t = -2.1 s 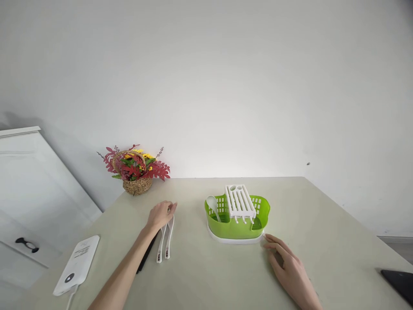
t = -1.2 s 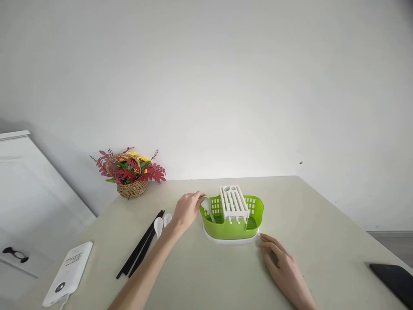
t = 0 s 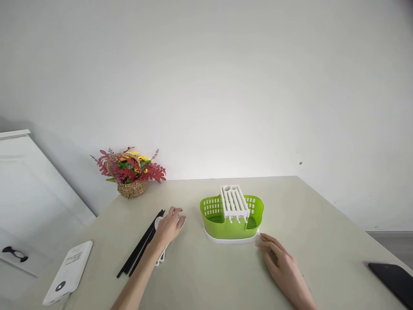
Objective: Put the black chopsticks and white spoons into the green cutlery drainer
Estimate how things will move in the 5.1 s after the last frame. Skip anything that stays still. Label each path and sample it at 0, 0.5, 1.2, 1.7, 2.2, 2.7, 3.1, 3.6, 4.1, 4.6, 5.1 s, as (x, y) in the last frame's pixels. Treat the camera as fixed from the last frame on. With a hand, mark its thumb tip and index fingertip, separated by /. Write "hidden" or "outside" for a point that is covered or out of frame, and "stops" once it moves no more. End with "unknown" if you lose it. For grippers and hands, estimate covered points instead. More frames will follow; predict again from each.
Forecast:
green cutlery drainer: (232, 217) (232, 216) (173, 190) stops
left hand: (184, 215)/(184, 213) (254, 222)/(246, 196) (173, 185)/(174, 173) (199, 217)/(202, 210) (217, 250)/(218, 257) stops

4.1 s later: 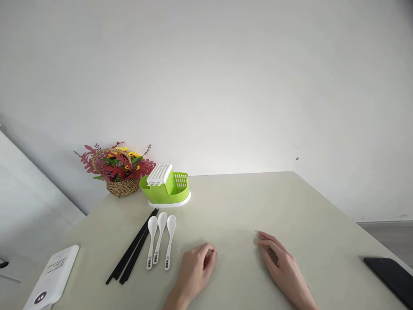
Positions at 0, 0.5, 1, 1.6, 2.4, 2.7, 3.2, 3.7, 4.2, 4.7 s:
bunch of black chopsticks: (133, 249) (133, 249) (133, 249) (133, 249) (137, 241) (133, 240) (134, 241) (211, 250) (209, 265) (209, 265)
left hand: (214, 252)/(216, 259) (214, 253)/(216, 260) (214, 253)/(216, 260) (208, 245)/(209, 252) (132, 252)/(127, 250) (122, 258)/(126, 252) (133, 263)/(134, 258) (196, 271)/(201, 254) (196, 260)/(189, 242) (170, 241)/(151, 228)

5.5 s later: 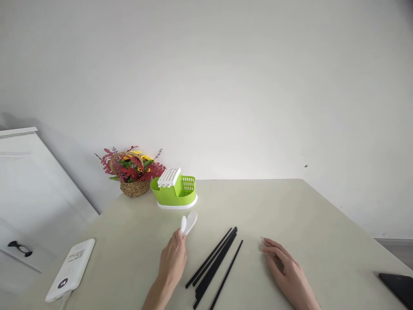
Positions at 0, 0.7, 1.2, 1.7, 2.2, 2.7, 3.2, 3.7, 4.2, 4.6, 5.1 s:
green cutlery drainer: (174, 190) (174, 190) (174, 190) (174, 190) (174, 189) (205, 193) (237, 197) stops
white spoon: (187, 230) (263, 273) (265, 281) (265, 287) stops
pair of white spoons: (183, 230) (259, 266) (257, 271) (253, 274) stops
left hand: (182, 238)/(184, 235) (249, 280)/(256, 268) (248, 282)/(253, 264) (236, 245)/(229, 224) (174, 175)/(171, 171) (215, 185)/(207, 175) (255, 193)/(242, 176) (197, 213)/(196, 219) (188, 229)/(180, 235) stops
right hand: (269, 255)/(263, 253) (288, 252)/(286, 244) (286, 252)/(284, 245) (287, 252)/(286, 246) (285, 252)/(284, 246) (285, 253)/(283, 247) (284, 252)/(281, 248) stops

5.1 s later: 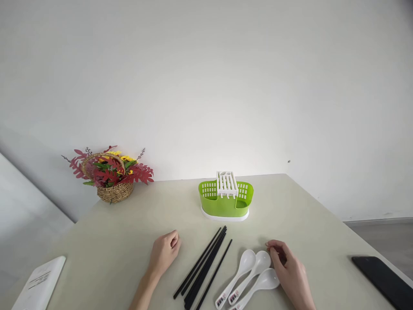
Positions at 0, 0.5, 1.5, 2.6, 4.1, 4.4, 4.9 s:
pair of black chopsticks: (199, 262) (199, 262) (199, 262) (198, 259) (197, 238) (192, 224) (180, 226)
left hand: (176, 239)/(170, 246) (177, 238)/(170, 247) (185, 239)/(178, 250) (199, 261)/(192, 257) (187, 240)/(183, 244) (183, 234)/(183, 237) (187, 234)/(189, 248)
right hand: (272, 249)/(269, 247) (271, 250)/(268, 248) (270, 249)/(267, 247) (271, 250)/(268, 247) (271, 250)/(268, 248) (271, 250)/(268, 248) (257, 242)/(252, 238)

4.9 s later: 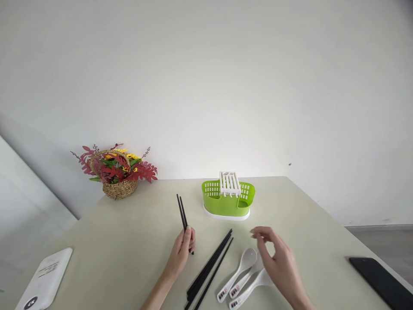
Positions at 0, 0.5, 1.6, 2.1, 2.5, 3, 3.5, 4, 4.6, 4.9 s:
pair of black chopsticks: (185, 222) (203, 241) (200, 230) (201, 220) (217, 164) (213, 182) (216, 182) stops
left hand: (191, 229)/(193, 243) (204, 243)/(204, 255) (204, 241)/(211, 242) (203, 241)/(206, 234) (195, 231)/(193, 225) (196, 234)/(196, 233) (196, 235)/(199, 236) stops
right hand: (258, 239)/(253, 236) (192, 230)/(190, 225) (198, 209)/(203, 218) (202, 196)/(207, 204) (218, 143)/(221, 151) (210, 169)/(212, 165) (215, 167)/(218, 163) (215, 171)/(213, 167) (212, 188)/(212, 193) (211, 235)/(209, 237)

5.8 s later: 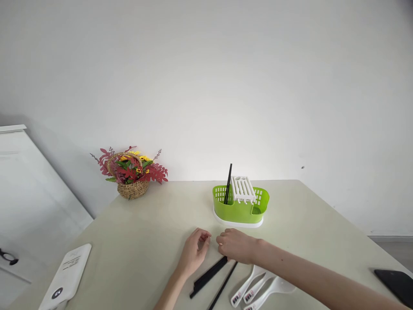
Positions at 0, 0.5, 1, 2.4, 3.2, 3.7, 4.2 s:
pair of black chopsticks: (214, 270) (214, 262) (215, 239) (212, 215) (223, 185) stops
left hand: (210, 237)/(213, 239) (210, 237)/(212, 239) (216, 241)/(219, 252) (199, 226)/(199, 243) (201, 227)/(202, 229) (203, 228)/(204, 231) (207, 232)/(208, 236)
right hand: (227, 261)/(226, 253) (228, 260)/(227, 252) (224, 236)/(225, 234) (219, 199)/(223, 205) (224, 174)/(227, 177) (223, 173)/(226, 174) (223, 169)/(224, 166)

